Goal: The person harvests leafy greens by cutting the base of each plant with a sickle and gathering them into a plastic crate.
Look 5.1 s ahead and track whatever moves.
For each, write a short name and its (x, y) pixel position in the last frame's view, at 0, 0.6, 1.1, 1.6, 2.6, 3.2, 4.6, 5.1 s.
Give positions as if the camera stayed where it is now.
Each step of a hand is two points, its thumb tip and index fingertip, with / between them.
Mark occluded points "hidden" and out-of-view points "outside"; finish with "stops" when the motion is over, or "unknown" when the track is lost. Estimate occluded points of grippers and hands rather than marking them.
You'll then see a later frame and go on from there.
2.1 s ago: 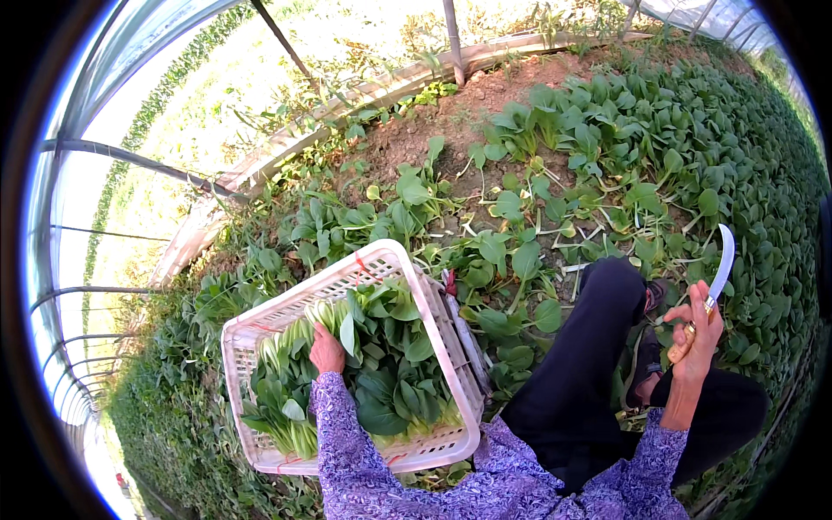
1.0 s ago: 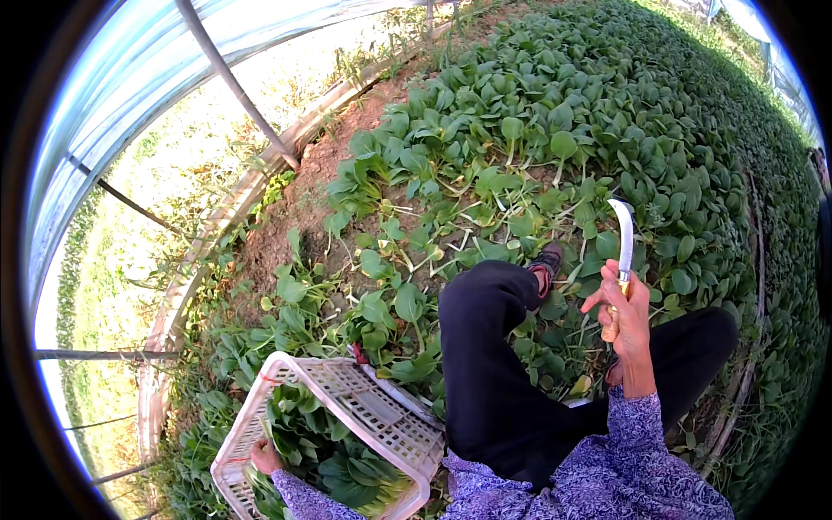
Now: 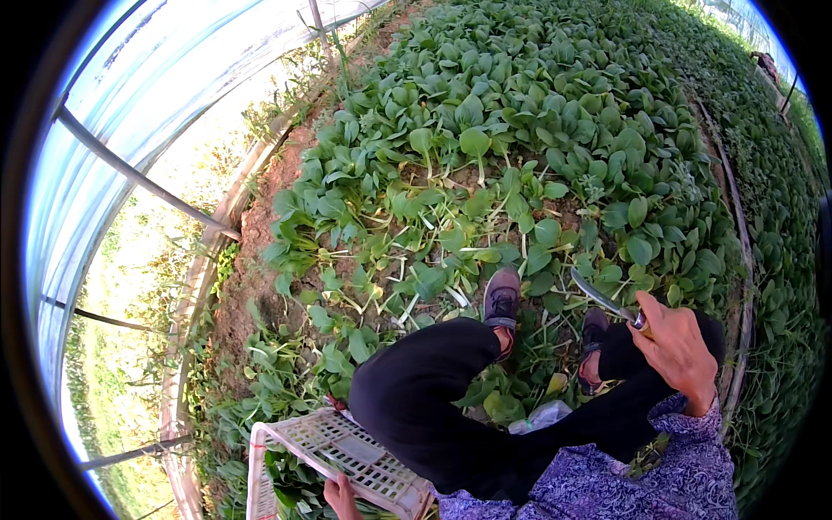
curved sickle with wooden handle: (619, 309) (597, 275) (558, 263) (352, 302) (375, 224) (372, 231) (542, 214) (498, 162)
white plastic crate: (338, 471) (334, 490) (353, 501) (352, 502) (356, 506) (358, 507) (344, 481) (362, 407)
handful of bok choy: hidden hidden hidden hidden hidden hidden (552, 206) (501, 165)
left hand: (338, 474)/(347, 480) (342, 495)/(327, 496) (356, 498)/(340, 508) (369, 478)/(357, 487) (367, 497)/(355, 509) (366, 495)/(352, 505) (350, 468)/(356, 474) (378, 385)/(384, 391)
right hand: (637, 332)/(644, 299) (618, 292)/(623, 280) (568, 268)/(573, 260) (372, 296)/(347, 286) (387, 226)/(381, 218) (381, 228)/(381, 222) (555, 197)/(560, 187) (507, 161)/(521, 160)

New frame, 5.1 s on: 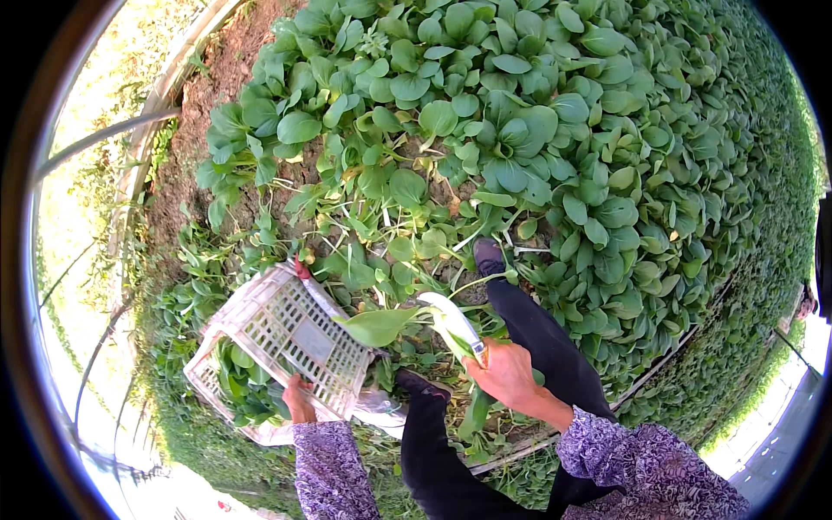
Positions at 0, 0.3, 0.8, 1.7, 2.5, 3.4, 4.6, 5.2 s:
curved sickle with wooden handle: (467, 331) (519, 292) (548, 294) (562, 452) (610, 444) (602, 447) (570, 504) (508, 514)
white plastic crate: (279, 354) (339, 326) (389, 294) (385, 292) (503, 356) (503, 356) hidden hidden
handful of bok choy: (462, 348) (504, 304) (536, 298) (546, 468) (590, 442) (590, 442) (567, 498) (559, 496)
left hand: (295, 373)/(298, 376) (377, 329)/(381, 337) (424, 264)/(426, 275) (388, 202)/(388, 208) (421, 461)/(416, 453) (408, 422)/(411, 408) (564, 507)/(570, 500) (577, 502)/(569, 499)
right hand: (465, 362)/(482, 359) (507, 315)/(516, 320) (533, 305)/(538, 313) (550, 458)/(554, 455) (597, 440)/(594, 437) (592, 440)/(588, 437) (567, 496)/(565, 491) (511, 511)/(508, 507)

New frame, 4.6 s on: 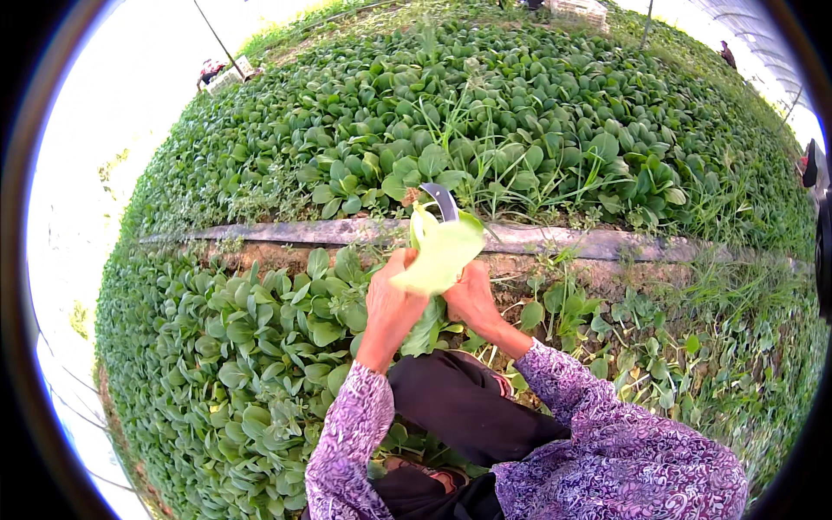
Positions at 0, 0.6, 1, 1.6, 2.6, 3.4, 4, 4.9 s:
curved sickle with wooden handle: (446, 211) (592, 267) (549, 296) (534, 287) (600, 264) (507, 347) (468, 339) (448, 337)
handful of bok choy: (429, 266) (455, 262) (474, 298) (505, 290) (398, 298) (389, 385) (418, 336) (407, 370)
left hand: (436, 266)/(427, 252) (421, 218)/(447, 221) (475, 257)/(481, 264) (510, 298)/(508, 289) (330, 261)/(353, 247) (408, 383)/(408, 366) (430, 338)/(443, 317) (422, 372)/(428, 352)
right hand: (427, 269)/(435, 272) (573, 289)/(577, 290) (558, 314)/(566, 297) (541, 305)/(551, 295) (595, 276)/(593, 289) (521, 360)/(527, 352) (470, 346)/(478, 344) (447, 360)/(448, 355)

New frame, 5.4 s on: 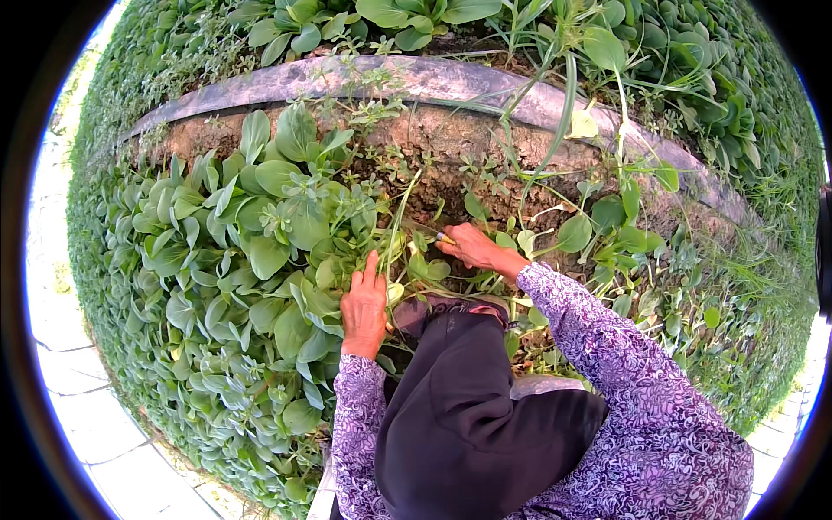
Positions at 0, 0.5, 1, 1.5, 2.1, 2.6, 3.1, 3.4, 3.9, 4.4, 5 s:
curved sickle with wooden handle: (430, 233) (427, 246) (445, 222) (403, 226) (588, 246) (276, 305) (469, 204) (420, 213) (480, 238) (391, 242) (402, 247)
handful of bok choy: (354, 303) (347, 292) (339, 299) (355, 317) (285, 406) (296, 401) (386, 294) (364, 326) (370, 278) (372, 297) (374, 297)
left hand: (369, 299)/(380, 278) (354, 294)/(369, 272) (352, 295)/(365, 275) (368, 315)/(385, 291) (296, 389)/(254, 368) (325, 386)/(258, 334) (398, 299)/(385, 284) (375, 328)/(365, 311) (379, 277)/(370, 261) (379, 304)/(358, 278) (382, 306)/(359, 265)
right hand: (437, 248)/(455, 245) (432, 257)/(442, 274) (446, 249)/(455, 251) (418, 255)/(414, 227) (590, 285)/(578, 275) (307, 348)/(324, 355) (463, 221)/(476, 227) (429, 213)/(438, 205) (485, 256)/(495, 250) (403, 254)/(417, 239) (417, 251)/(415, 239)

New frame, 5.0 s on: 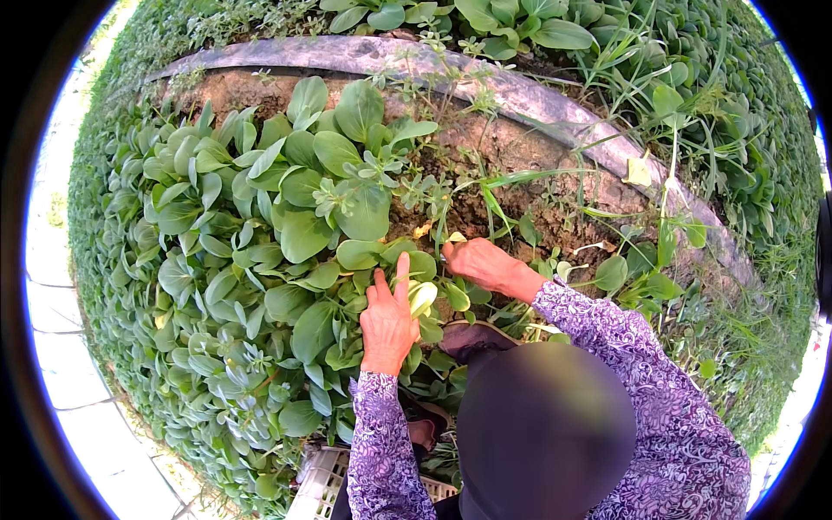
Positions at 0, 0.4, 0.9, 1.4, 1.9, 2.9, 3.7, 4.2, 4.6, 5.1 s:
curved sickle with wooden handle: (442, 256) (438, 249) (440, 247) (439, 253) (432, 248) (428, 223) (433, 215) (463, 234) (545, 229) (490, 287)
handful of bok choy: (406, 303) (400, 303) (397, 301) (390, 298) (393, 313) (419, 357) (444, 385) (390, 424) (425, 423) (448, 359)
left hand: (411, 314)/(397, 266) (405, 317)/(391, 278) (403, 316)/(385, 281) (398, 313)/(380, 286) (403, 324)/(383, 290) (426, 363)/(411, 331) (450, 387)/(443, 366) (413, 416)/(391, 404) (458, 413)/(433, 396) (474, 369)/(446, 335)
right hand: (456, 263)/(457, 250) (448, 262)/(459, 250) (445, 262)/(458, 256) (442, 269)/(450, 265) (443, 265)/(453, 257) (434, 247)/(428, 216) (464, 237)/(440, 214) (498, 248)/(478, 225) (535, 302)/(534, 261) (493, 315)/(504, 309)

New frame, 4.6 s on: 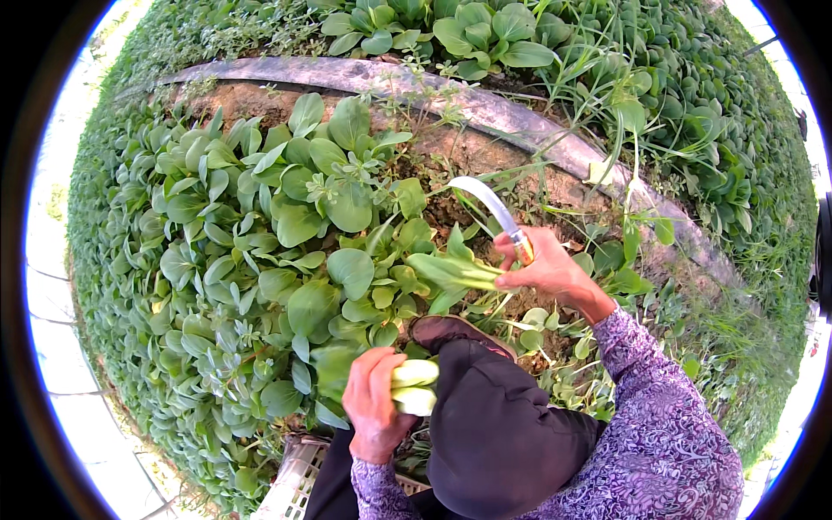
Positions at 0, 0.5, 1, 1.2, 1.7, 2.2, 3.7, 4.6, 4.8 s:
curved sickle with wooden handle: (503, 218) (459, 276) (467, 315) (457, 313) hidden hidden (532, 268) (506, 261) (515, 246)
handful of bok choy: (390, 383) (418, 335) (363, 316) (359, 319) (383, 344) (390, 321) (397, 367) (468, 323) (396, 273)
left hand: (422, 379)/(397, 355) (442, 347)/(416, 312) (354, 318)/(360, 305) (352, 322)/(358, 308) (387, 331)/(389, 314) (384, 323)/(387, 302) (398, 374)/(395, 337) (460, 320)/(461, 303) (398, 284)/(399, 272)
right hand: (495, 282)/(496, 248) (461, 300)/(473, 297) (472, 331)/(486, 322) (462, 325)/(476, 317) (439, 293)/(443, 286) (436, 296)/(442, 292) (511, 300)/(515, 297) (496, 287)/(503, 285) (505, 269)/(515, 266)

